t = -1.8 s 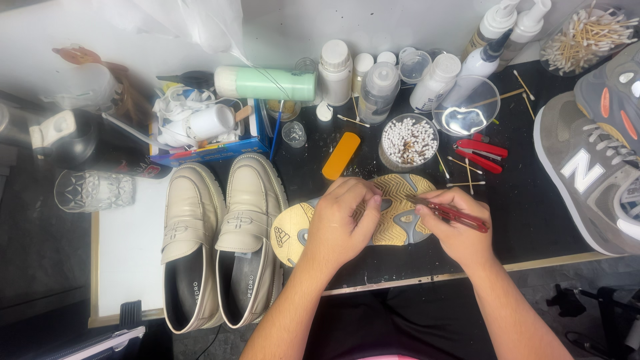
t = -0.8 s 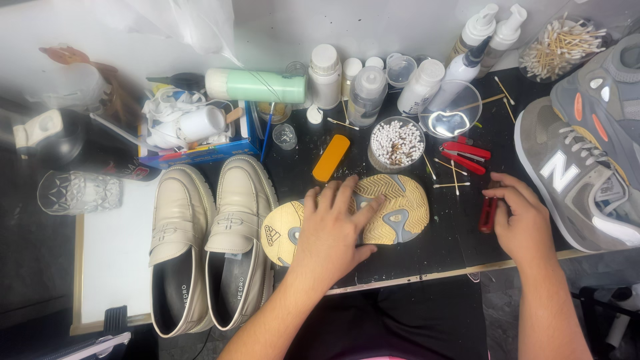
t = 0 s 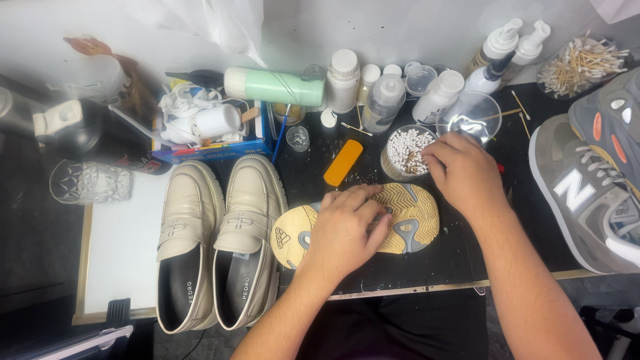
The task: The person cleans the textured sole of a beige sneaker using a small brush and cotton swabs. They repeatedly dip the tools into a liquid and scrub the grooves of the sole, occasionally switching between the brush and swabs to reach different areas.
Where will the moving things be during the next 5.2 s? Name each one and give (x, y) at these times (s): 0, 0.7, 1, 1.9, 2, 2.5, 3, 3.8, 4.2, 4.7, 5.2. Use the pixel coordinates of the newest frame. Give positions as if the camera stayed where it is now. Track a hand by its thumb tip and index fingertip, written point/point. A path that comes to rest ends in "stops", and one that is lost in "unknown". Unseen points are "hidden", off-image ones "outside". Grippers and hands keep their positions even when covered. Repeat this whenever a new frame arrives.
wooden cotton swab: hidden hidden (451, 106) (417, 85) (425, 89) (430, 202) (422, 205) (433, 197) (423, 200) (459, 143) (420, 74)
left hand: (387, 218)/(379, 212) (388, 220)/(381, 213) (387, 220)/(380, 213) (388, 219)/(380, 210) (387, 217)/(381, 207) (384, 215)/(382, 197) stops
right hand: (427, 158)/(428, 152) (435, 157)/(435, 149) (465, 109)/(465, 106) (422, 92)/(423, 83) (435, 102)/(440, 99) (434, 203)/(437, 200) (425, 204)/(429, 202) (435, 195)/(439, 194) (423, 200)/(429, 198) (455, 143)/(463, 141) (420, 72)/(428, 71)

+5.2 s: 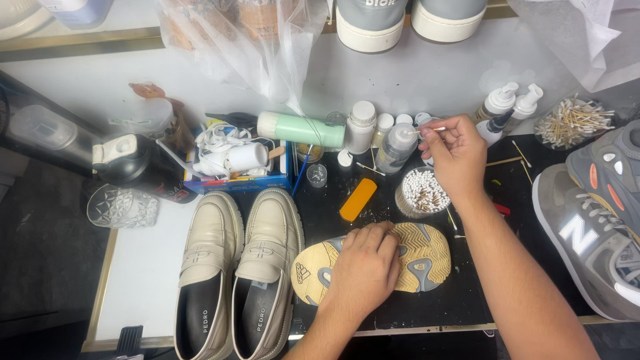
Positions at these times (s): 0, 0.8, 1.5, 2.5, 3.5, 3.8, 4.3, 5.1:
wooden cotton swab: (427, 131) (439, 236) (432, 238) (429, 239) (425, 241) (430, 235) (431, 237) (430, 241)
left hand: (395, 253)/(394, 239) (430, 294)/(437, 282) (412, 274)/(413, 254) (394, 253)/(397, 229) stops
right hand: (427, 130)/(434, 129) (443, 231)/(445, 228) (432, 240)/(435, 233) (427, 242)/(428, 235) (424, 240)/(425, 235) (429, 237)/(430, 231) (425, 243)/(426, 233) (423, 245)/(423, 239)

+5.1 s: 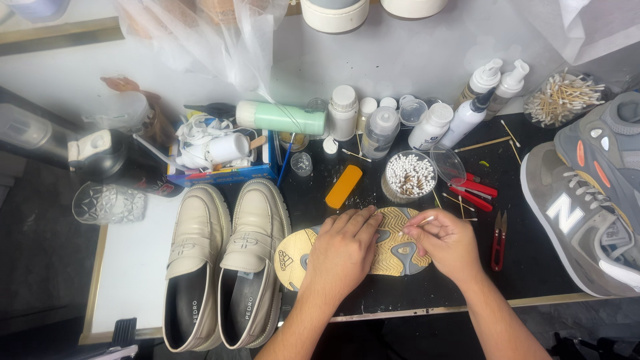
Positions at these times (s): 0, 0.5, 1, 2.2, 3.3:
wooden cotton swab: (416, 226) (414, 226) (414, 227) (422, 247) (416, 240)
left hand: (373, 240)/(376, 215) (375, 239)/(377, 215) (375, 237)/(377, 214) (369, 276)/(389, 206) (370, 279)/(385, 206)
right hand: (408, 230)/(409, 224) (408, 232)/(409, 226) (406, 234)/(406, 229) (415, 250)/(415, 243) (408, 239)/(410, 236)

